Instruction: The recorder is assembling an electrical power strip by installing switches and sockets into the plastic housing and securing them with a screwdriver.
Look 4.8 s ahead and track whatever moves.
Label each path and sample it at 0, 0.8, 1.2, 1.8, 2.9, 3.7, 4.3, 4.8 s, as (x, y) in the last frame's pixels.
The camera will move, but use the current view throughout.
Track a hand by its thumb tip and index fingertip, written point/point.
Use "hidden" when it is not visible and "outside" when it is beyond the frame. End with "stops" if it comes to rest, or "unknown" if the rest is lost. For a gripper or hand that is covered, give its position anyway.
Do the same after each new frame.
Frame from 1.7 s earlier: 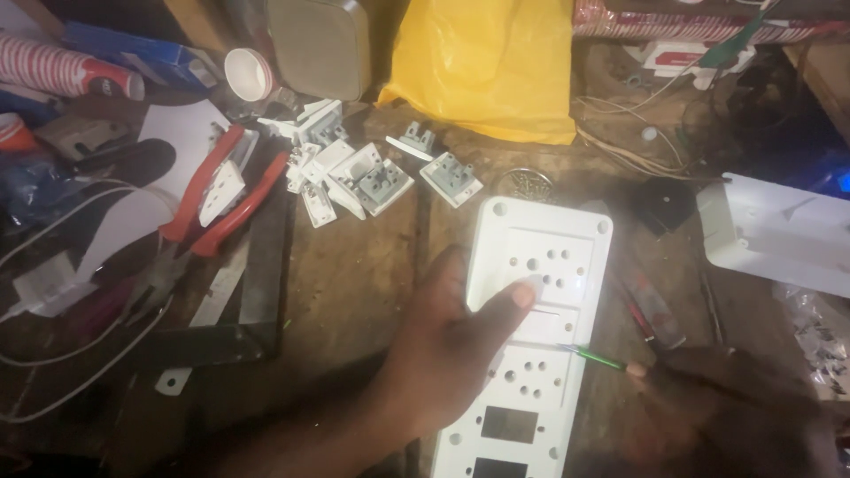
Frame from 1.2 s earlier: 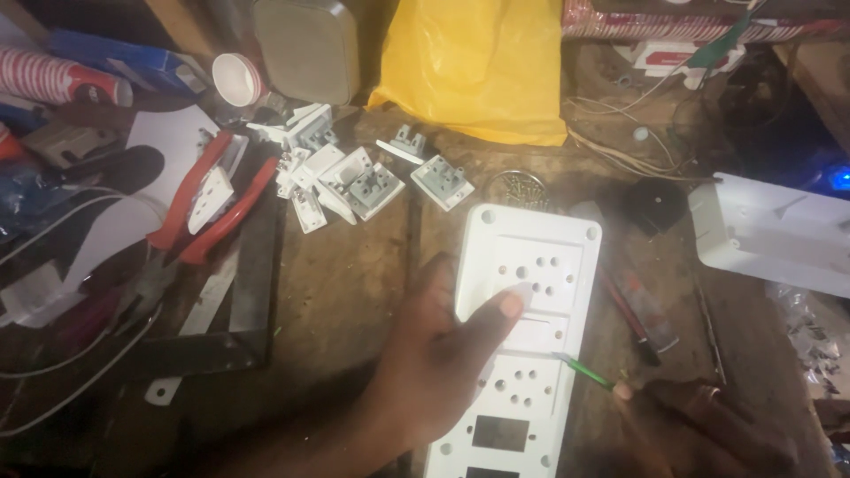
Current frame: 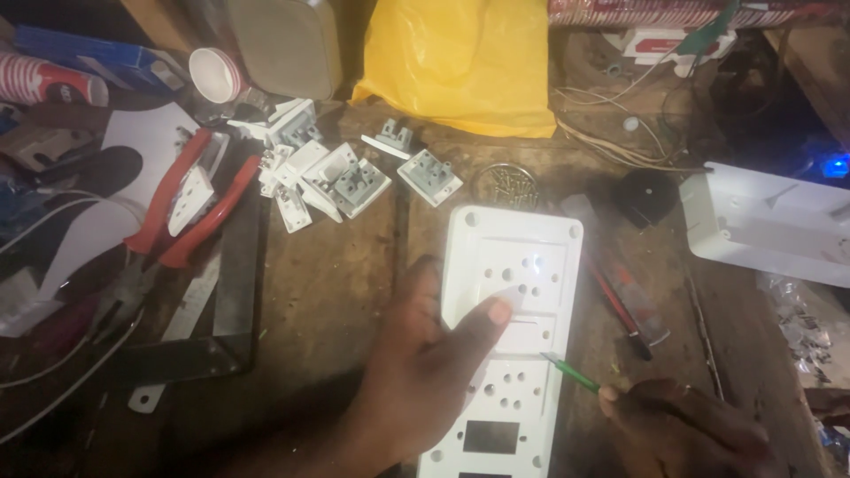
white power strip faceplate: (497, 409) (501, 411) (500, 413) (511, 418) (523, 412) (514, 420) (503, 407) (508, 437)
green screwdriver: (590, 384) (640, 278) (599, 311) (607, 317) (621, 335) (607, 368) (650, 269) (627, 345)
left hand: (504, 308)/(497, 287) (472, 297)/(493, 292) (489, 310)/(494, 288) (500, 326)/(489, 294) (501, 336)/(509, 296) (483, 315)/(499, 306) (461, 277)/(474, 280) (461, 320)/(484, 302)
right hand: (618, 416)/(617, 396) (593, 350)/(606, 264) (565, 359)/(555, 269) (573, 357)/(567, 284) (586, 368)/(582, 287) (594, 340)/(575, 284) (600, 333)/(599, 283) (499, 421)/(576, 340)

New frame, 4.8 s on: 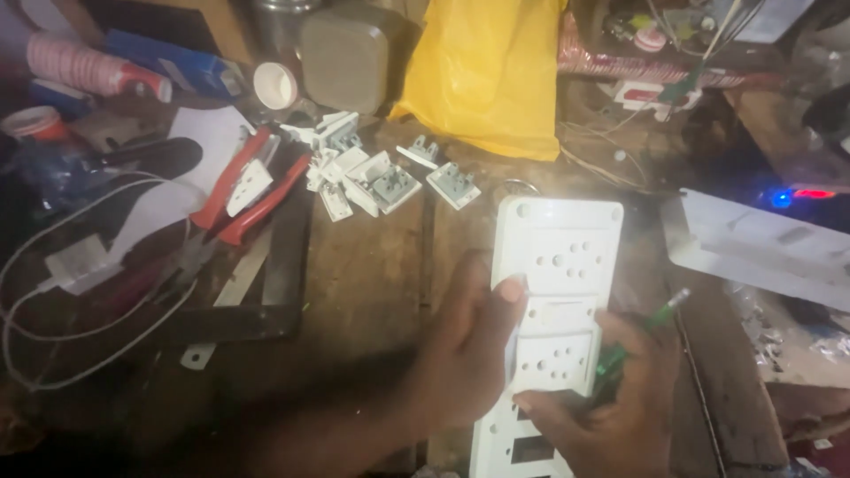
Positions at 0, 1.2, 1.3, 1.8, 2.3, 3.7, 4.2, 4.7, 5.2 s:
white power strip faceplate: (542, 392) (522, 350) (517, 347) (495, 320) (537, 283) (586, 300) (565, 293) (521, 291) (464, 231)
green screwdriver: (631, 343) (624, 289) (613, 282) (612, 305) (610, 328) stops
white rocker switch: hidden hidden hidden hidden hidden (598, 299) (581, 273) (541, 260) (478, 187)
left hand: (513, 288)/(527, 279) (473, 247)/(485, 225) (468, 238)/(467, 205) (464, 208)/(470, 229) (379, 167)/(383, 145) (604, 291)/(555, 260) (578, 253)/(524, 215) (523, 250)/(528, 251) (445, 180)/(461, 144)
right hand: (527, 390)/(598, 317) (559, 350)/(580, 297) (578, 320)/(589, 279) (536, 293)/(518, 280) (603, 271)/(582, 250) (639, 274)/(608, 242) (639, 271)/(609, 240) (620, 249)/(587, 239) (566, 211)/(559, 206)

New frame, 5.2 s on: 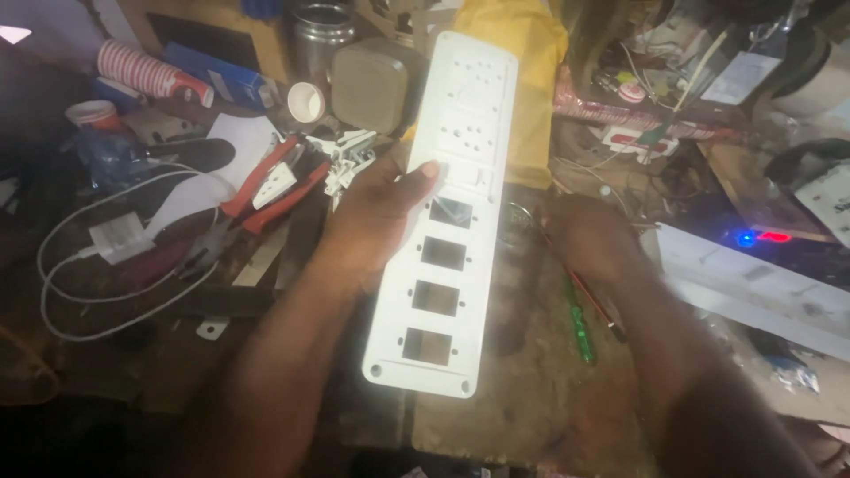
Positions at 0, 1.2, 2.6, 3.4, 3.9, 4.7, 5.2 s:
white power strip faceplate: (449, 215) (476, 245) (486, 253) (471, 237) (472, 243) (477, 250) (482, 259)
white rocker switch: (464, 178) (494, 213) (503, 220) (485, 205) (485, 207) (492, 216) (498, 223)
left hand: (435, 167)/(453, 143) (473, 201)/(479, 203) (483, 208)/(494, 209) (462, 197)/(476, 199) (465, 198)/(481, 202) (471, 208)/(484, 218) (476, 207)/(488, 215)
right hand: (546, 223)/(541, 219) (554, 222)/(552, 215) (541, 210)/(539, 199) (546, 226)/(540, 214) (544, 230)/(548, 226) (545, 227)/(546, 227) (545, 220)/(539, 212)

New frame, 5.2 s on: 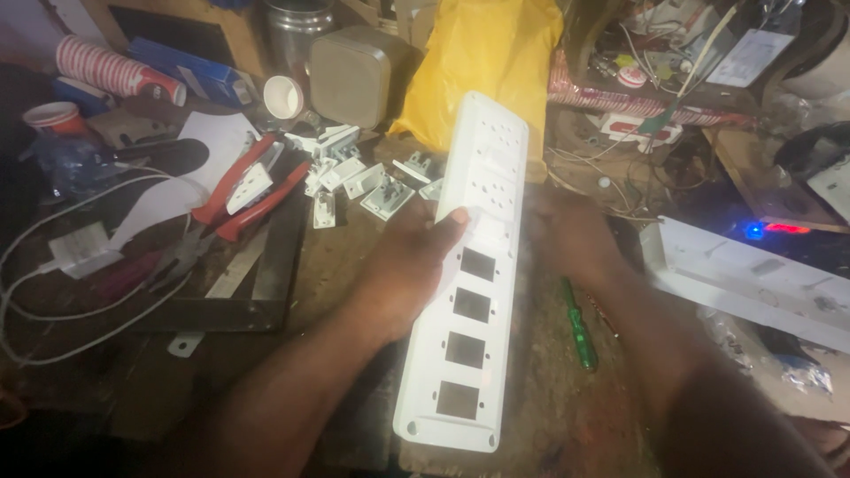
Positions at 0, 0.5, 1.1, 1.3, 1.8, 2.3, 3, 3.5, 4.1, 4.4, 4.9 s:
white power strip faceplate: (471, 268) (474, 275) (486, 286) (484, 283) (480, 272) (471, 272) (490, 271) (492, 274) (462, 243) (419, 193) (434, 195)
white rocker switch: (487, 230) (490, 238) (495, 235) (496, 235) (500, 233) (498, 235) (501, 234) (498, 233) (458, 175) (435, 140) (456, 143)
left hand: (463, 213)/(477, 220) (468, 218)/(483, 231) (482, 230)/(498, 246) (474, 229)/(478, 242) (465, 210)/(489, 232) (481, 239)/(450, 182) (505, 331)/(513, 243) (506, 319)/(512, 238) (471, 235)/(487, 181) (390, 178)/(435, 149) (383, 187)/(455, 169)
right hand: (538, 220)/(532, 212) (556, 200)/(557, 192) (495, 243)/(492, 232) (500, 249)/(485, 229) (557, 202)/(547, 190) (555, 205)/(543, 194) (551, 206)/(542, 198) (554, 202)/(544, 199) (571, 196)/(560, 190) (543, 223)/(532, 213) (538, 226)/(542, 219)

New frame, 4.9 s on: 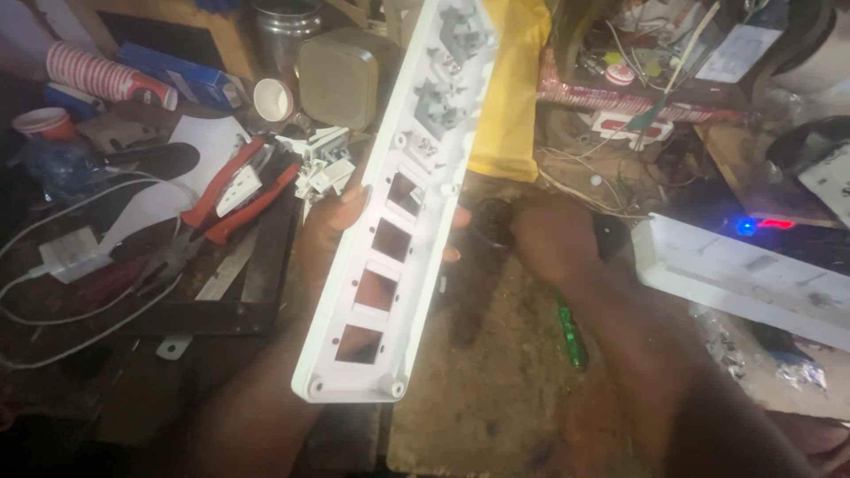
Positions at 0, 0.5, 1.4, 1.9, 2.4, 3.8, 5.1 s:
white power strip faceplate: (404, 202) (428, 211) (462, 224) stops
white rocker switch: (424, 150) (448, 167) (489, 192) stops
left hand: (352, 196)/(425, 175) (385, 214)/(447, 171) (427, 231)/(476, 174) (425, 231)/(481, 178) (424, 229)/(483, 179) (417, 226)/(472, 183) (409, 228)/(471, 177)
right hand: (522, 228)/(526, 221) (530, 214)/(532, 208) (511, 220)/(509, 216) (509, 221)/(506, 213) (516, 215)/(514, 207) (508, 236)/(513, 208) (503, 243)/(514, 209)

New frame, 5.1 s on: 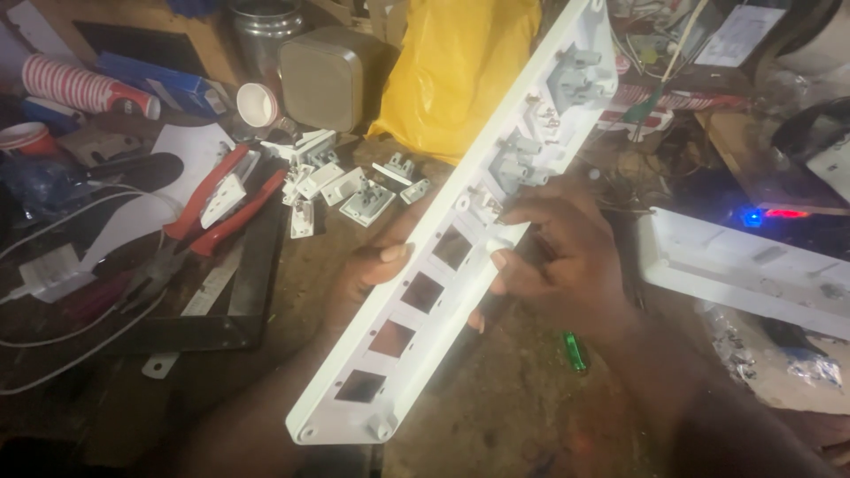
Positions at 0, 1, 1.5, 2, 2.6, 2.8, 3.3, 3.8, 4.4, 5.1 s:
white power strip faceplate: (457, 239) (457, 238) (461, 238) (466, 256) (468, 250) (470, 252) (470, 250) (439, 234) (408, 222) (413, 225)
white rocker switch: (486, 206) (486, 202) (489, 201) (477, 225) (482, 222) (483, 223) (484, 226) (454, 203) (415, 183) (423, 193)
left hand: (396, 249)/(464, 186) (400, 245)/(468, 194) (398, 241)/(469, 207) (442, 252)/(458, 210) (445, 241)/(459, 223) (446, 239)/(459, 225) (450, 247)/(458, 220) (429, 223)/(432, 198) (390, 202)/(390, 184) (404, 209)/(399, 193)
right hand: (501, 254)/(511, 219) (504, 253)/(512, 221) (512, 250)/(520, 218) (505, 263)/(510, 230) (510, 261)/(516, 228) (511, 260)/(517, 223) (509, 261)/(513, 228) (545, 213)/(545, 194) (515, 232)/(515, 228) (513, 236)/(516, 226)

